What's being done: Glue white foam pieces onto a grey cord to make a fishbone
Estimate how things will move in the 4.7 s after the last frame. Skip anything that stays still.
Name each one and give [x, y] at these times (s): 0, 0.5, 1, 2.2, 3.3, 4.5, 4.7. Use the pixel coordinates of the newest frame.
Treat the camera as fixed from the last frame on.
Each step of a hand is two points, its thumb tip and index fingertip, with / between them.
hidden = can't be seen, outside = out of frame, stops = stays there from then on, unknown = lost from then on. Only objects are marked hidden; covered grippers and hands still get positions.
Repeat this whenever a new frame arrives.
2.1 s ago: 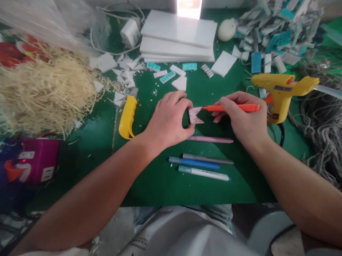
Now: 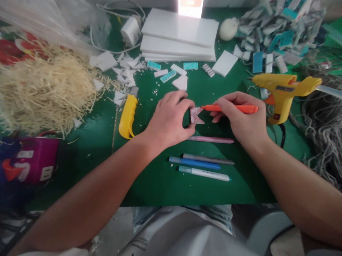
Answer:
orange marker: [229, 109] [231, 107] [234, 109] [232, 110] [228, 109] [237, 105] [245, 104]
notched foam fish tail: [196, 115] [194, 113] [196, 111] stops
left hand: [188, 120]/[192, 109] [192, 120]/[189, 110] [186, 116]/[189, 109] [186, 115]/[187, 109] [186, 115]/[187, 109] [187, 115]/[188, 107] [197, 120]/[194, 120]
right hand: [211, 99]/[216, 108] [214, 97]/[218, 107] [216, 99]/[219, 108] [215, 103]/[215, 111] [212, 102]/[214, 111] [220, 90]/[221, 105] [229, 86]/[228, 103]

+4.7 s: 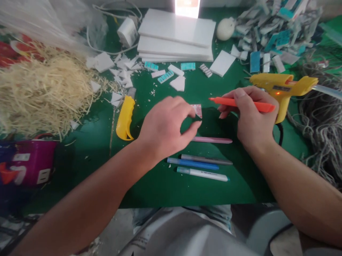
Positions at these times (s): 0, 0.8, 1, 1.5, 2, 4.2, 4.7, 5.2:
orange marker: [242, 104] [240, 104] [240, 105] [231, 115] [226, 119] hidden [168, 136] [160, 141]
translucent marker cap: hidden hidden hidden [187, 113] [194, 116] hidden [132, 147] [139, 143]
left hand: [195, 120]/[192, 121] [167, 126]/[158, 121] [161, 125]/[164, 123] [173, 116]/[184, 114] [183, 115]/[193, 115] unknown
right hand: [226, 86]/[226, 103] [225, 87]/[223, 103] [223, 89]/[223, 104] [219, 107]/[213, 116] [207, 114]/[207, 118] [264, 73]/[227, 103] [209, 107]/[207, 98] [202, 114]/[194, 96]

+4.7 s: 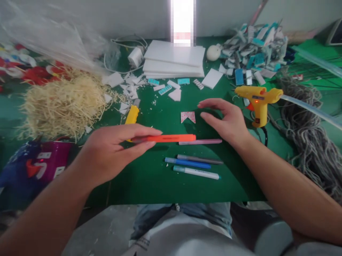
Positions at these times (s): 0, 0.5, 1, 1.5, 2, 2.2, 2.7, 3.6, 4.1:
orange marker: [166, 138] [160, 143] [160, 143] [160, 143] [160, 143] [160, 143] [160, 143] [160, 143] [165, 144]
translucent marker cap: [137, 139] [142, 140] [143, 139] [144, 137] [145, 136] [145, 136] [145, 136] [145, 136] hidden
notched foam fish tail: [188, 116] [189, 115] [190, 110] [191, 112] [168, 118] [158, 113] stops
left hand: [149, 140]/[159, 135] [149, 140]/[153, 137] [192, 117]/[187, 97] [199, 120]/[195, 105] [166, 120]/[172, 115] [156, 107]/[164, 104] [155, 117]/[162, 103] [169, 111]/[183, 101] [146, 143]/[152, 145]
right hand: [199, 114]/[198, 106] [196, 120]/[188, 105] [196, 118]/[191, 100] [196, 120]/[187, 101] [199, 116]/[197, 95] [199, 115]/[197, 94] [199, 113]/[198, 95] [203, 112]/[201, 95] [203, 112]/[200, 97]

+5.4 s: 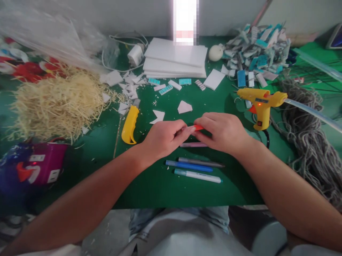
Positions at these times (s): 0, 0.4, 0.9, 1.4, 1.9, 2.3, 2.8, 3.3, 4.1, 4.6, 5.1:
orange marker: [199, 127] [202, 125] [220, 102] [221, 107] [223, 115] [223, 114] [218, 115] stops
translucent marker cap: [191, 129] [190, 128] [200, 149] stops
triangular foam fish head: [184, 107] [184, 107] [184, 107] [188, 111] [188, 118] stops
left hand: [196, 127]/[180, 140] [190, 126]/[180, 140] [204, 150]/[197, 144] [183, 113]/[188, 101] [187, 120]/[186, 113] stops
right hand: [192, 130]/[194, 130] [187, 131]/[202, 131] [216, 106]/[207, 82] [212, 109]/[211, 101] [204, 106]/[206, 113] [200, 110]/[207, 115] [198, 111]/[204, 117] stops

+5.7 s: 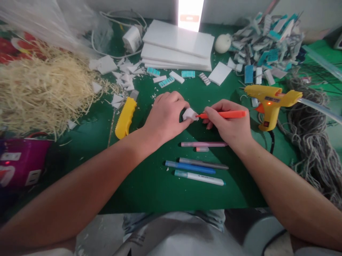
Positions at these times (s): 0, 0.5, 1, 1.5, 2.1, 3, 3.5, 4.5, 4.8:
orange marker: [222, 114] [222, 115] [221, 115] [222, 115] [222, 115] [222, 115] [235, 109] [243, 111] [238, 117]
translucent marker cap: [201, 149] [201, 149] [201, 149] [201, 149] [201, 149] [201, 149] [201, 149] [195, 122] [192, 117]
left hand: [188, 116]/[188, 110] [189, 116]/[188, 110] [188, 116]/[188, 110] [188, 116]/[188, 110] [189, 116]/[188, 110] [188, 116]/[188, 110] [189, 115]/[188, 110] [189, 123]/[193, 123] [184, 119]/[188, 117]
right hand: [202, 109]/[208, 118] [203, 110]/[209, 119] [203, 109]/[208, 119] [203, 109]/[208, 118] [204, 110]/[208, 119] [202, 110]/[208, 119] [215, 94]/[220, 108] [228, 90]/[227, 110] [224, 106]/[220, 115]

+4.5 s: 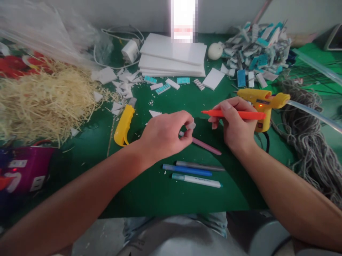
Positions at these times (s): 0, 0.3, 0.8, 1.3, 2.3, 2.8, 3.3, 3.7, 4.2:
orange marker: [234, 114] [230, 120] [225, 118] [225, 120] [198, 153] stops
translucent marker cap: [190, 126] [188, 121] [193, 121] [192, 122] [181, 142] stops
triangular foam fish head: hidden hidden hidden hidden [189, 120] [184, 112] [195, 120] [199, 126] [201, 125]
left hand: [185, 127]/[188, 127] [180, 123]/[184, 121] [194, 123]/[192, 124] [199, 125]/[193, 125] [185, 124]/[188, 115] [176, 113]/[182, 100] [190, 125]/[196, 108] [145, 115]/[162, 96] [155, 121]/[166, 105]
right hand: [216, 96]/[218, 114] [211, 112]/[212, 119] [206, 114]/[209, 120] [230, 102]/[212, 114] [219, 95]/[212, 102] [204, 104]/[203, 104] [209, 100]/[209, 99] [197, 120]/[197, 110] [198, 129]/[192, 115]

